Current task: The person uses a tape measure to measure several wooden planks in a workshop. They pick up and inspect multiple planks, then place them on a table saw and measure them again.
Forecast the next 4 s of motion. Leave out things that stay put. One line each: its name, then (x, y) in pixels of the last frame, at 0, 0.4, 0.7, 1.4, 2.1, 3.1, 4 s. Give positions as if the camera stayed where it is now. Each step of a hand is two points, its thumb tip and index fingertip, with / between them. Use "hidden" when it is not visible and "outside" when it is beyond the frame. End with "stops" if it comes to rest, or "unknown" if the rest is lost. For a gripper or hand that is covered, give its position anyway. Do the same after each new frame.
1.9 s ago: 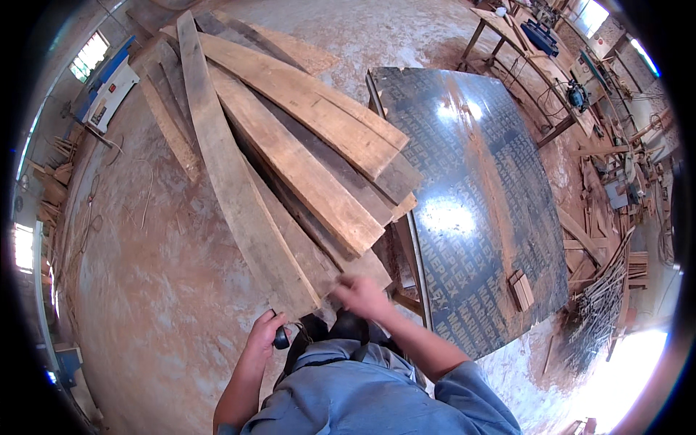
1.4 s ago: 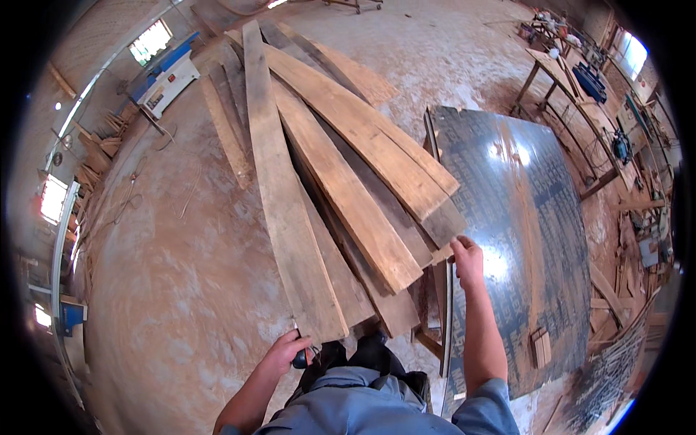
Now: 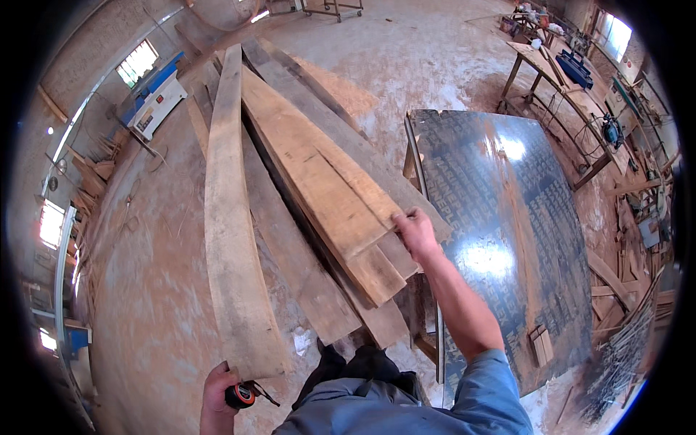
black and orange tape measure: (240, 396) (273, 389) (277, 390) (280, 390) (289, 385) (332, 370) (336, 370)
long pale plank with grey smudges: (227, 217) (255, 214) (256, 208) (256, 212) (263, 204) (299, 189) (294, 190)
wide plank with a long crack: (310, 169) (303, 182) stops
weathered grey plank: (353, 147) (353, 147) (353, 147) (346, 151) (356, 157) (364, 165) (355, 157)
left hand: (234, 374)/(246, 361) (276, 369)/(282, 358) (278, 368)/(282, 357) (282, 367)/(286, 357) (291, 362)/(296, 352) (340, 346)/(341, 339) (346, 343)/(347, 339)
right hand: (395, 216)/(401, 219) (400, 248)/(402, 242) (448, 246)/(446, 248) (441, 225)/(440, 236) (423, 237)/(434, 232) (399, 264)/(404, 262) (437, 231)/(438, 237)

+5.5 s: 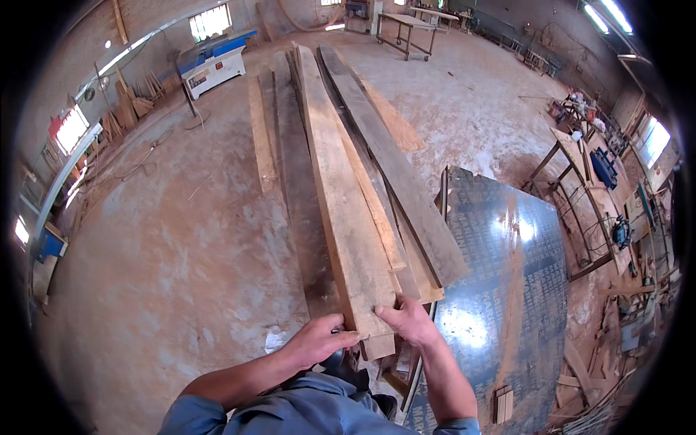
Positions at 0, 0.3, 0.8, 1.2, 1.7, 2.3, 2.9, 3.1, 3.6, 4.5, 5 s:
black and orange tape measure: (335, 358) (310, 339) (227, 262) (239, 275) (247, 333) (253, 360) (258, 362) (252, 357) (237, 346) (314, 358) (268, 363)
long pale plank with grey smudges: (339, 196) (318, 190) (297, 140) (304, 148) (278, 193) (282, 229) (275, 207) (264, 206) (323, 209) (333, 182) (333, 182)
long brown plank: (304, 207) (304, 207) (304, 207) (304, 207) (304, 207) (304, 207) (304, 207) (304, 207) (304, 207) (302, 215) (273, 218)
left hand: (357, 337)/(357, 332) (327, 333)/(324, 301) (243, 267)/(245, 211) (255, 275)/(247, 207) (261, 335)/(267, 304) (267, 337)/(274, 340) (277, 344)/(284, 348) (280, 353)/(290, 355) (249, 325)/(256, 329) (329, 338)/(330, 340) (284, 342)/(290, 341)
right hand: (376, 308)/(378, 302) (358, 288)/(353, 284) (316, 220)/(291, 243) (327, 237)/(291, 251) (294, 302)/(298, 292) (302, 320)/(301, 324) (305, 333)/(305, 333) (320, 335)/(315, 341) (412, 322)/(395, 320) (445, 317)/(435, 329) (321, 338)/(330, 332)

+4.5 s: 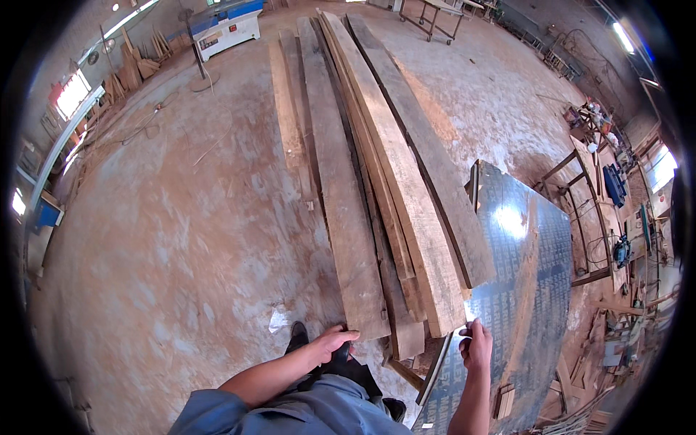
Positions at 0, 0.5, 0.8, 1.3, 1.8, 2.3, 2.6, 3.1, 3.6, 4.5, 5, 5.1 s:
black and orange tape measure: (341, 352) (299, 362) (289, 372) (267, 365) (214, 343) (172, 374) (186, 367) (229, 387) (182, 383) (266, 364) (304, 362) (315, 360)
long brown plank: (344, 201) (327, 227) (279, 235) (257, 232) (258, 178) (226, 157) (229, 176) (246, 227) (237, 169) (280, 238) (300, 193) (304, 192)
small yellowish marker: hidden hidden hidden (321, 363) (286, 374) (260, 373) (271, 369) (288, 375) (310, 382) hidden hidden hidden
left hand: (359, 333)/(358, 334) (318, 340)/(322, 338) (311, 352)/(313, 343) (291, 369)/(267, 313) (244, 365)/(216, 283) (185, 356)/(170, 277) (197, 346)/(189, 281) (225, 357)/(244, 347) (125, 320)/(186, 316) (269, 343)/(275, 344) (318, 342)/(322, 346) (328, 341)/(331, 345)
right hand: (477, 320)/(465, 330) (359, 338)/(365, 329) (338, 328)/(331, 333) (321, 321)/(292, 326) (286, 323)/(244, 332) (232, 300)/(196, 324) (242, 306)/(214, 327) (272, 348)/(280, 343) (272, 337)/(265, 324) (342, 354)/(343, 349) (347, 350)/(344, 355) (354, 348)/(350, 354)

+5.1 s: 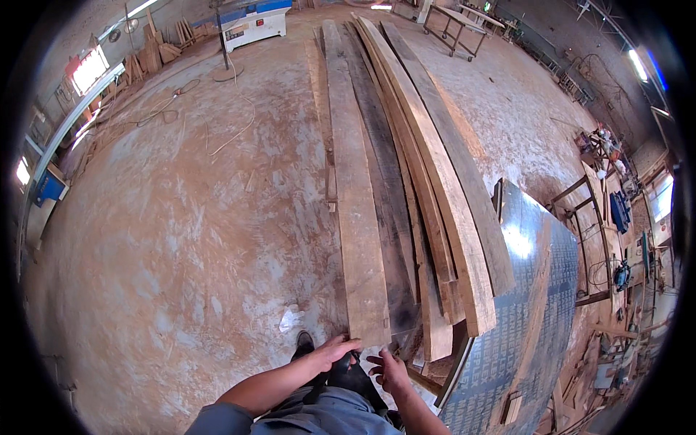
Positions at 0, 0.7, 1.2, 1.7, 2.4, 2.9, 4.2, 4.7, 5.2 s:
black and orange tape measure: (345, 361) (295, 361) (346, 362) (315, 364) (287, 353) (338, 350) (340, 357) (327, 356) (349, 343)
weathered grey plank: (459, 152) (459, 152) (459, 152) (459, 152) (459, 152) (459, 152) (467, 192) (468, 197) (463, 185)
long brown plank: (355, 190) (323, 225) (361, 232) (341, 218) (336, 195) stops
dark blackened plank: (389, 201) (389, 201) (398, 250) (370, 275) stops
left hand: (360, 342)/(361, 346) (310, 342)/(311, 344) (359, 342)/(362, 343) (334, 343)/(335, 348) (302, 332)/(303, 336) (350, 324)/(351, 325) (348, 330)/(349, 338) (333, 330)/(333, 337) (357, 318)/(357, 323)
right hand: (384, 349)/(378, 355) (394, 355)/(382, 361) (408, 330)/(395, 329) (379, 339)/(362, 349) (451, 384)/(450, 380) (477, 384)/(487, 379) (505, 283)/(498, 283) (497, 286)/(499, 279) (483, 294)/(488, 284)

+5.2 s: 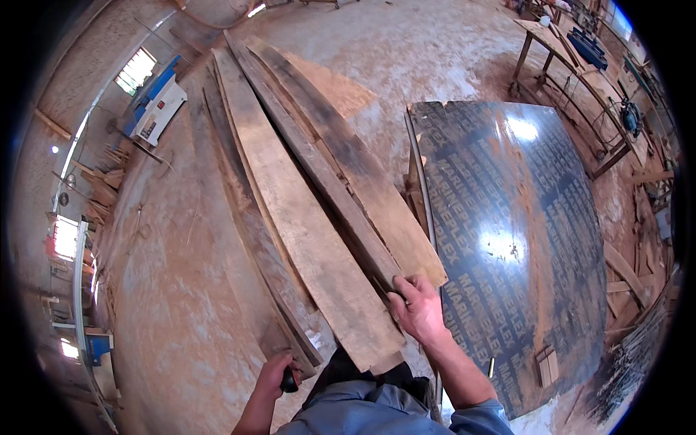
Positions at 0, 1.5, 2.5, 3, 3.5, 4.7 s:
black and orange tape measure: (289, 380) (296, 386) (356, 387) (318, 404) (308, 409) (315, 345)
long pale plank with grey smudges: (291, 212) (291, 212) (288, 219) (254, 234) (251, 236) (368, 304)
wide plank with a long crack: (288, 259) (288, 259) (288, 259) (288, 259) (288, 259) (269, 212)
weathered grey plank: (319, 174) (370, 138) (393, 162) stops
left hand: (287, 356)/(293, 359) (295, 362)/(301, 365) (375, 360)/(385, 364) (322, 384)/(337, 382) (318, 388)/(329, 392) (314, 307)/(319, 310)
right hand: (395, 295)/(398, 279) (476, 210)/(484, 214) (410, 286)/(396, 286) (404, 293)/(396, 289) (407, 295)/(399, 302) (371, 287)/(383, 262)

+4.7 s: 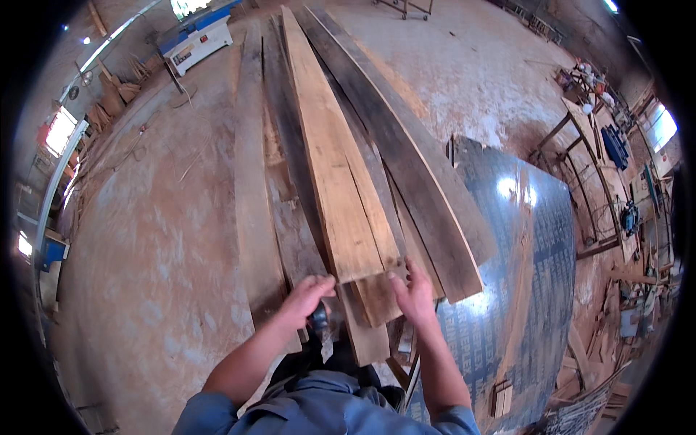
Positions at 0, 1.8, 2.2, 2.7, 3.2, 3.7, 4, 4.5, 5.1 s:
black and orange tape measure: (318, 319) (356, 342) (353, 362) (392, 354) (356, 345) (350, 341) (359, 347) (383, 335) (339, 354)
wide plank with a long crack: (340, 174) (353, 160) stops
orange-tan plank: (380, 299) (336, 182) (329, 168) (353, 142) (328, 161) (329, 167) (338, 165) (363, 152) (332, 163)
left hand: (331, 280)/(331, 286) (372, 314)/(367, 320) (381, 324)/(372, 330) (432, 305)/(422, 310) (379, 313)/(378, 322) (370, 315)/(367, 320) (380, 317)/(372, 325) (412, 299)/(412, 297) (360, 299)/(371, 287)
right hand: (394, 277)/(409, 259) (394, 303)/(407, 294) (424, 280)/(419, 272) (496, 256)/(484, 237) (388, 325)/(414, 286) (370, 319)/(393, 293) (384, 320)/(405, 290) (417, 299)/(425, 286) (339, 315)/(378, 262)

